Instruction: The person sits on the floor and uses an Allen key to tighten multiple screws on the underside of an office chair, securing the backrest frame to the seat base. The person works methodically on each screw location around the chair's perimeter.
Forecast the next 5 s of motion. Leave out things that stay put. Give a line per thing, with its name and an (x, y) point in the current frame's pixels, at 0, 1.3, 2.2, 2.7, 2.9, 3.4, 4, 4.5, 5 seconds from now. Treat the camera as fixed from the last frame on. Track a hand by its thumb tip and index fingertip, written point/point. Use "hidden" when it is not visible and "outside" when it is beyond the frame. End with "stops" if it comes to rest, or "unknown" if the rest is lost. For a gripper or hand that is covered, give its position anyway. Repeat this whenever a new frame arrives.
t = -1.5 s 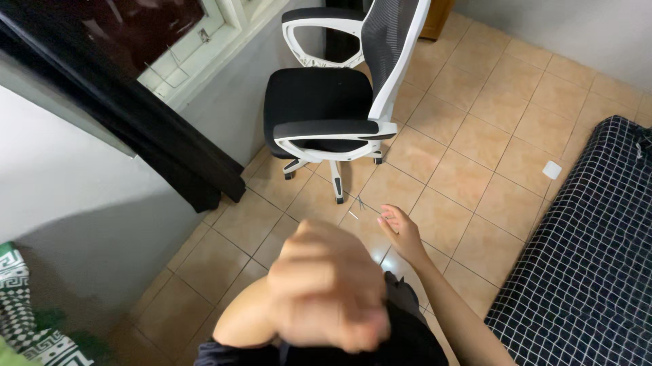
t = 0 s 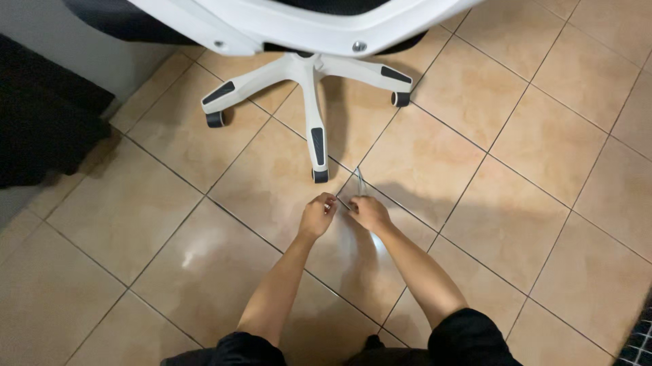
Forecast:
white and black office chair: (306, 15) (306, 15) (318, 139) (316, 141) (315, 132) (308, 163) (309, 156) (311, 129) (303, 153)
silver Allen key: (345, 205) (343, 186) (337, 160) (332, 140) (365, 142) (449, 94) (343, 179) (421, 134) (413, 98)
left hand: (335, 206)/(333, 200) (332, 177)/(329, 174) (386, 153)/(362, 139) (297, 163)/(277, 146) (255, 165)/(236, 150) (320, 173)/(287, 143) (279, 146)/(233, 122) (275, 148)/(248, 131) (258, 140)/(239, 123)
right hand: (350, 213)/(352, 206) (345, 194)/(342, 192) (395, 116)/(396, 110) (337, 148)/(334, 145) (372, 147)/(363, 152) (437, 93)/(449, 92) (345, 176)/(352, 171) (420, 135)/(416, 138) (388, 114)/(419, 102)

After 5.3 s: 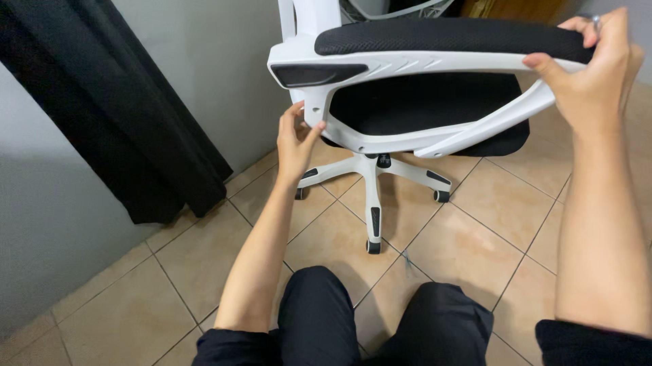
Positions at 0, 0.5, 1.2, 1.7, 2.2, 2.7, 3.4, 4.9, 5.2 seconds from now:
white and black office chair: (392, 97) (388, 112) (375, 119) (375, 111) (369, 116) (370, 119) (369, 118) (373, 110) (372, 107)
silver Allen key: (594, 20) (557, 39) (412, 138) (323, 146) (319, 137) (321, 135) (324, 136) (344, 123) (328, 120)
left hand: (325, 123)/(302, 99) (331, 132)/(295, 113) (321, 141)/(317, 138) (317, 138)/(323, 137) (323, 140)/(319, 143) (321, 136)/(319, 143) (319, 136)/(320, 145) (325, 136)/(328, 139) (314, 138)/(323, 144)
right hand: (537, 73)/(587, 54) (504, 87)/(559, 68) (410, 152)/(407, 154) (334, 148)/(329, 147) (327, 137)/(326, 135) (328, 136)/(327, 132) (327, 136)/(340, 142) (338, 121)/(351, 111) (324, 124)/(334, 115)

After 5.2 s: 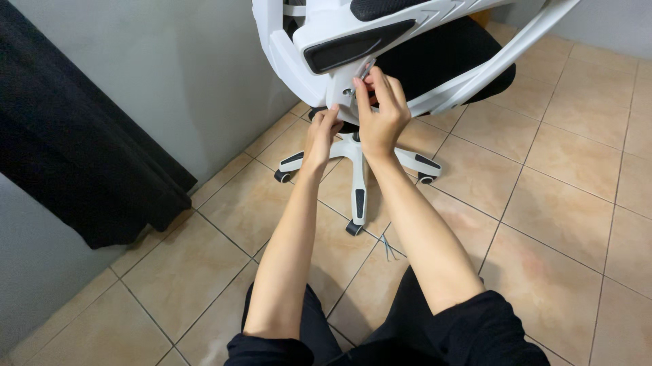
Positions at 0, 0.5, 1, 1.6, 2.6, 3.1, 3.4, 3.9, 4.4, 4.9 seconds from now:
white and black office chair: (390, 66) (390, 76) (390, 76) (388, 73) (390, 73) (389, 75) (389, 75) (389, 73) (391, 75) (409, 78)
silver Allen key: (362, 73) (341, 111) (351, 106) (361, 108) (361, 107) (360, 107) (359, 95) (362, 107) stops
left hand: (334, 103)/(340, 112) (327, 121)/(326, 110) (364, 130)/(349, 117) (349, 120)/(327, 102) (356, 101)/(327, 84) (352, 100)/(323, 85) (353, 100)/(327, 86) (361, 116)/(327, 88) (361, 109)/(331, 92) (371, 107)/(341, 91)
right hand: (357, 79)/(369, 66) (337, 117)/(333, 112) (358, 114)/(356, 109) (374, 111)/(373, 105) (364, 111)/(368, 107) (365, 108)/(366, 105) (374, 89)/(373, 88) (373, 115)/(376, 110) (344, 123)/(347, 123) (349, 117)/(347, 114)

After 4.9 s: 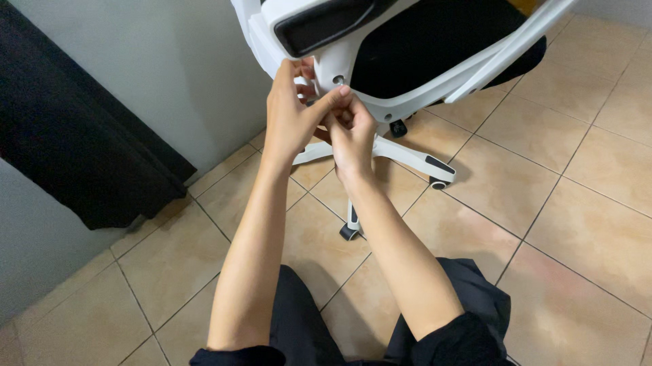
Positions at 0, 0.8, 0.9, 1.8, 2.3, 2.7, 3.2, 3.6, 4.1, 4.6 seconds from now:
white and black office chair: (392, 53) (413, 52) (412, 55) (411, 61) (427, 77) (427, 77) (422, 59) (420, 51) stops
silver Allen key: (341, 86) (338, 90) (342, 88) (346, 87) (336, 106) (342, 94) (341, 87) (336, 92) (338, 88) (341, 86)
left hand: (345, 91)/(312, 70) (354, 94)/(324, 73) (353, 89)/(327, 75) (362, 97)/(323, 66) (316, 113)/(294, 107) (323, 103)/(289, 85) (349, 96)/(319, 50) (342, 100)/(316, 57) (344, 91)/(317, 55) (347, 86)/(322, 68)
right hand: (326, 104)/(324, 99) (320, 95)/(319, 87) (319, 89)/(318, 84) (332, 106)/(326, 100) (324, 129)/(338, 125) (327, 99)/(335, 107) (327, 112)/(329, 106) (320, 115)/(321, 111) (311, 108)/(311, 99) (312, 104)/(310, 102)

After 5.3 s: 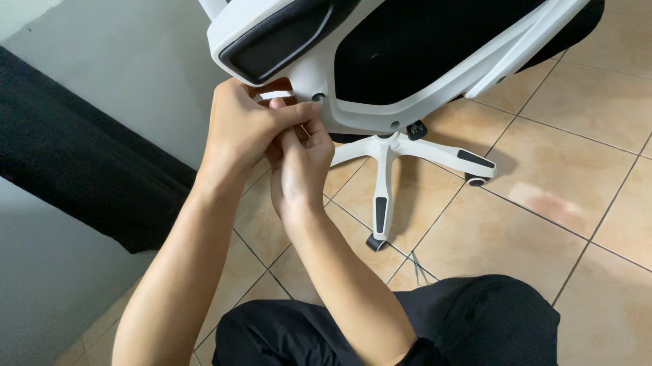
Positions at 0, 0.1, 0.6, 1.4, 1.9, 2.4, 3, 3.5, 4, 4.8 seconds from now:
white and black office chair: (399, 56) (400, 57) (389, 57) (350, 47) (358, 48) (377, 44) (373, 51) (352, 43) (323, 49) (323, 59)
silver Allen key: (317, 102) (318, 102) (314, 101) (310, 86) (335, 127) (324, 101) (323, 99) (298, 91) (278, 84) (283, 86)
left hand: (313, 107)/(301, 98) (310, 109)/(297, 97) (309, 106)/(273, 72) (310, 106)/(276, 74) (324, 122)/(268, 66) (318, 112)/(281, 85) (323, 103)/(283, 75) (282, 97)/(261, 65) (264, 98)/(245, 57) (271, 102)/(246, 60)
right hand: (284, 111)/(280, 103) (282, 108)/(280, 100) (296, 132)/(294, 131) (348, 68)/(342, 67) (317, 154)/(321, 152) (298, 132)/(295, 123) (295, 122)/(289, 118) (262, 114)/(255, 109) (252, 107)/(244, 110) (254, 107)/(245, 103)

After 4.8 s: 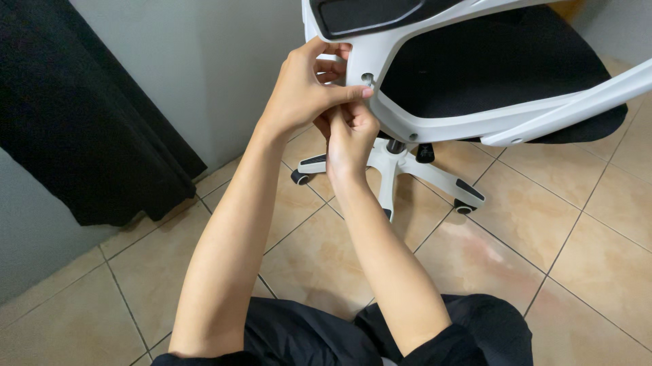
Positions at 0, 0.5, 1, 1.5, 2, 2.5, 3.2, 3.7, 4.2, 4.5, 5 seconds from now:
white and black office chair: (438, 71) (437, 70) (443, 70) (427, 63) (428, 60) (439, 66) (443, 75) (448, 70) (439, 67) (431, 68) (442, 62)
silver Allen key: (370, 84) (369, 84) (367, 83) (386, 79) (402, 93) (371, 87) (372, 92) (371, 87) (400, 84) (373, 67) (366, 100)
left hand: (369, 96)/(348, 52) (370, 93)/(346, 53) (366, 89)/(344, 57) (369, 79)/(342, 50) (368, 104)/(346, 43) (369, 94)/(347, 53) (373, 92)/(345, 65) (371, 90)/(349, 53) (377, 83)/(347, 53) (367, 87)/(345, 53) (310, 124)/(304, 109)
right hand: (335, 96)/(327, 90) (334, 97)/(324, 93) (331, 87)/(324, 77) (402, 80)/(404, 67) (393, 121)/(400, 122) (339, 107)/(340, 97) (333, 101)/(334, 89) (336, 107)/(329, 100) (415, 85)/(418, 70) (370, 49)/(381, 29) (347, 135)/(345, 121)

